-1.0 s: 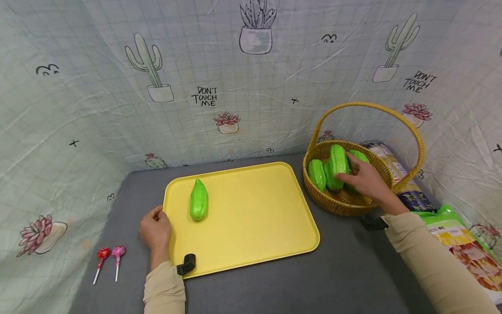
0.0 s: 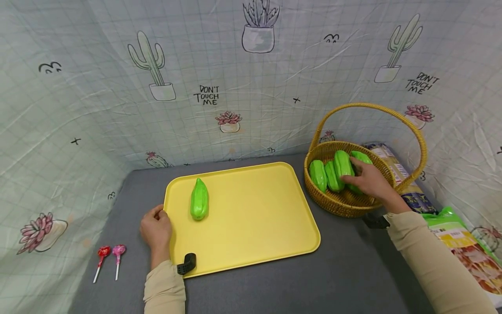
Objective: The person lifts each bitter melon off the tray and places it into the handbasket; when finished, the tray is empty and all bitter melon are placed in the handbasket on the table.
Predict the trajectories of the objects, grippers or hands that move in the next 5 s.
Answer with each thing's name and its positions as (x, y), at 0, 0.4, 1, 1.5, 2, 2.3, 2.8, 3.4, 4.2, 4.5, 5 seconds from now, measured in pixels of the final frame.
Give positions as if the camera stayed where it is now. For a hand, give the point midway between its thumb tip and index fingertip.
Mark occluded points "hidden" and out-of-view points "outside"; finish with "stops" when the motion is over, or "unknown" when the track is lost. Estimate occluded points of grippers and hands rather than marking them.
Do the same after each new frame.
right hand: (344, 166) (345, 162) (323, 156) (305, 161) (281, 169) (264, 178) (245, 188) (227, 189) (209, 194) (203, 195) (194, 198)

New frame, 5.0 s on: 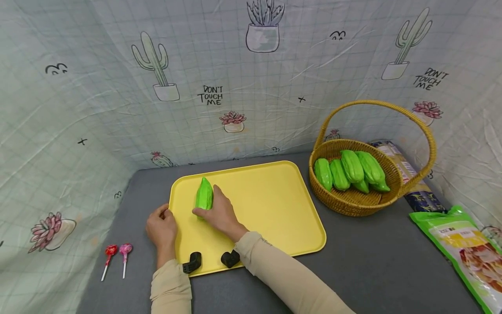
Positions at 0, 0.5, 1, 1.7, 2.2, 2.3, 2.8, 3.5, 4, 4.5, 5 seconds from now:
green bitter melon: (204, 198) (203, 198) (203, 196) (208, 194) (211, 191) (211, 191) (214, 189) (222, 185) (230, 182) (247, 177) (268, 173)
right hand: (199, 198) (199, 199) (200, 197) (203, 195) (207, 192) (207, 192) (211, 190) (221, 187) (230, 184) (247, 179) (268, 175)

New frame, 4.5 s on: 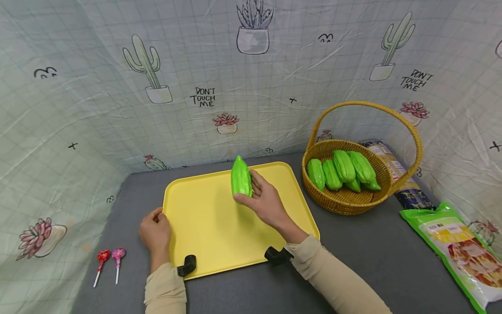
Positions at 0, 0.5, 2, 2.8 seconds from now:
green bitter melon: (241, 179) (261, 174) (317, 162) (324, 163)
right hand: (241, 180) (262, 176) (321, 161) (323, 162)

